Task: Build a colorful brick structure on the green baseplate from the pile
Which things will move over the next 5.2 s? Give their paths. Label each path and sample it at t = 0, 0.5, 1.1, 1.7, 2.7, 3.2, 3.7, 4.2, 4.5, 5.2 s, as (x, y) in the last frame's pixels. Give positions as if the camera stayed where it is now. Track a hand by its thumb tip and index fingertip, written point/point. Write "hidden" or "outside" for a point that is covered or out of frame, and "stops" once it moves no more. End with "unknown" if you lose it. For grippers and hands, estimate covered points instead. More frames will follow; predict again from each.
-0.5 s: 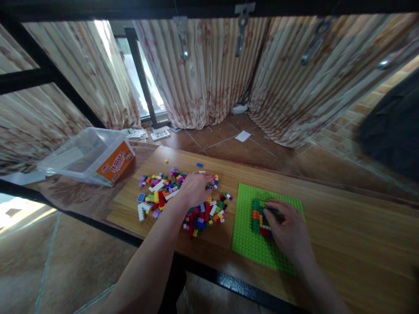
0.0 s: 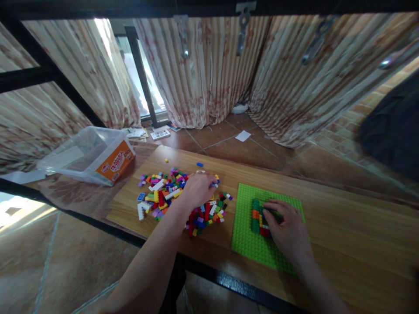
long yellow brick: hidden (209, 196) (245, 202) (272, 221) stops
left hand: (211, 187)/(216, 186) (203, 198)/(209, 198) (242, 204)/(244, 205) (264, 222)/(273, 225) (261, 220)/(265, 221) (261, 220)/(266, 219) (262, 222)/(267, 223) (265, 224)/(266, 228) (265, 222)/(265, 228) (264, 220)/(267, 225)
right hand: (266, 210)/(263, 206) (266, 210)/(263, 207) (282, 207)/(276, 205) (274, 224)/(266, 217) (272, 222)/(266, 219) (272, 223)/(266, 219) (277, 220)/(272, 215) (276, 218)/(271, 215) stops

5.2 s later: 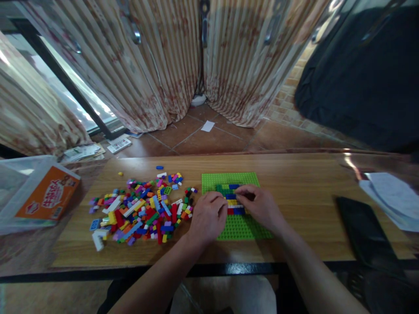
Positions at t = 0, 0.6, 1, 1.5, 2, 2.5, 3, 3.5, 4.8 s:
green baseplate with brick structure: (234, 205) (234, 205) (236, 206) (248, 201) (233, 207) (224, 210) stops
long yellow brick: (232, 202) (230, 197) (232, 204) (245, 199) hidden hidden hidden hidden hidden
left hand: (226, 204)/(230, 207) (205, 190)/(209, 187) (206, 191)/(210, 189) (204, 189)/(208, 189) (188, 181)/(192, 180) (174, 176)/(178, 175) (192, 205)/(201, 202) (175, 202)/(188, 198) (159, 184)/(168, 184)
right hand: (238, 196)/(234, 194) (226, 201)/(232, 182) (220, 209)/(232, 181) (235, 200)/(248, 176) (245, 215)/(226, 187) (241, 219)/(217, 197) (240, 219)/(218, 200) stops

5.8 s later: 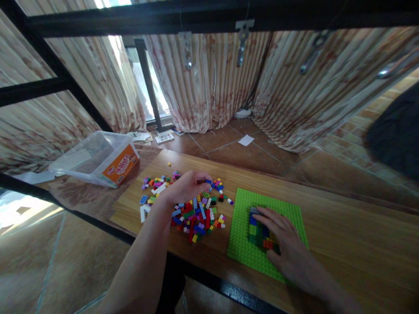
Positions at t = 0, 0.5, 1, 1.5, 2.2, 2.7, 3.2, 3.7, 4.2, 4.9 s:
lime green brick: (206, 194) (206, 194) (206, 194) (206, 194) (206, 192) (230, 200) (264, 212) (253, 212) (252, 211) hidden
left hand: (210, 187)/(211, 191) (214, 189)/(219, 192) (217, 197)/(222, 196) (201, 190)/(209, 191) (201, 194)/(209, 193) (238, 204)/(244, 203) (264, 214)/(263, 212) (243, 203)/(248, 201) (247, 206)/(250, 203) (251, 209)/(253, 204)
right hand: (274, 249)/(252, 218) (275, 250)/(252, 218) (274, 249)/(252, 219) (275, 249)/(252, 218) (274, 249)/(252, 218) (268, 245)/(252, 216) (260, 219)/(261, 206) (254, 216)/(252, 206) (251, 216)/(248, 207) (251, 213)/(248, 207)

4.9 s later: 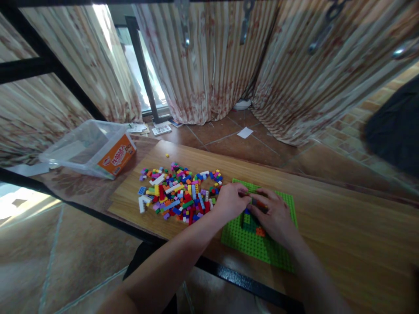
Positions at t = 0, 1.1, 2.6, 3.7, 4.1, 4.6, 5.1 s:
dark green brick: hidden hidden hidden hidden (227, 194) (257, 189) (265, 198)
left hand: (249, 199)/(251, 194) (254, 199)/(254, 199) (198, 154)/(202, 157) (214, 186)/(208, 195) (224, 195)/(227, 197) (228, 193)/(233, 194) (228, 190)/(234, 193)
right hand: (249, 203)/(246, 197) (253, 205)/(250, 197) (238, 208)/(234, 203) (208, 196)/(216, 178) (222, 201)/(223, 188) (258, 196)/(254, 183) (272, 201)/(264, 195)

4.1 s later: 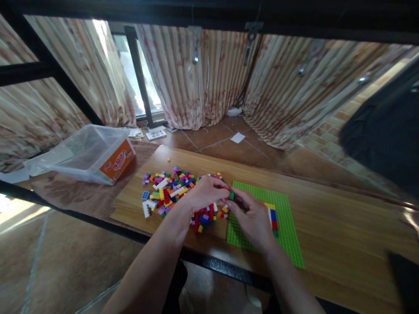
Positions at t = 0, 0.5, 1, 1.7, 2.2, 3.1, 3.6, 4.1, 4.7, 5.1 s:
dark green brick: (232, 195) (258, 190) (264, 198) (257, 200) (255, 200) (254, 201) (254, 201) (255, 200) (254, 200) hidden
red brick: hidden (233, 192) (232, 191) (231, 190) (237, 197) (245, 204) (243, 204) (242, 199) stops
left hand: (228, 196)/(232, 198) (232, 194)/(236, 195) (231, 191)/(237, 195) (230, 190)/(235, 194) (237, 195)/(244, 198) (243, 200)/(252, 198) (242, 200)/(248, 196) stops
right hand: (228, 202)/(227, 190) (259, 196)/(255, 184) (271, 200)/(264, 196) (261, 202)/(257, 198) (259, 203)/(254, 200) (258, 202)/(252, 200) (257, 202)/(252, 199) (257, 199)/(252, 199) (254, 195)/(252, 197) (251, 196)/(251, 196)

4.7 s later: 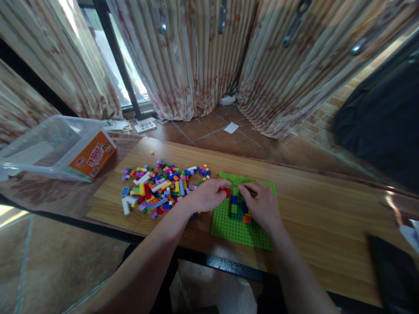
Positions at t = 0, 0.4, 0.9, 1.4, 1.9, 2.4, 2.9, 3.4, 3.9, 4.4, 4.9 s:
red brick: (227, 192) (227, 190) (229, 189) (229, 194) (260, 181) (259, 187) (253, 193) (253, 193) (251, 194) (251, 194) hidden
left hand: (226, 193)/(233, 188) (226, 192)/(235, 186) (228, 190)/(235, 184) (224, 197)/(235, 197) (225, 192)/(231, 190) (225, 186)/(227, 187) (222, 183)/(223, 187) (219, 184)/(220, 188) (221, 183)/(221, 187) (228, 187)/(227, 183) (239, 198)/(236, 198)
right hand: (240, 187)/(239, 189) (237, 187)/(238, 188) (229, 196)/(227, 184) (226, 200)/(225, 192) (259, 185)/(257, 176) (258, 190)/(255, 183) (253, 194)/(251, 193) (251, 194)/(249, 193) (251, 195)/(248, 194) (253, 192)/(254, 184) (229, 202)/(227, 196)

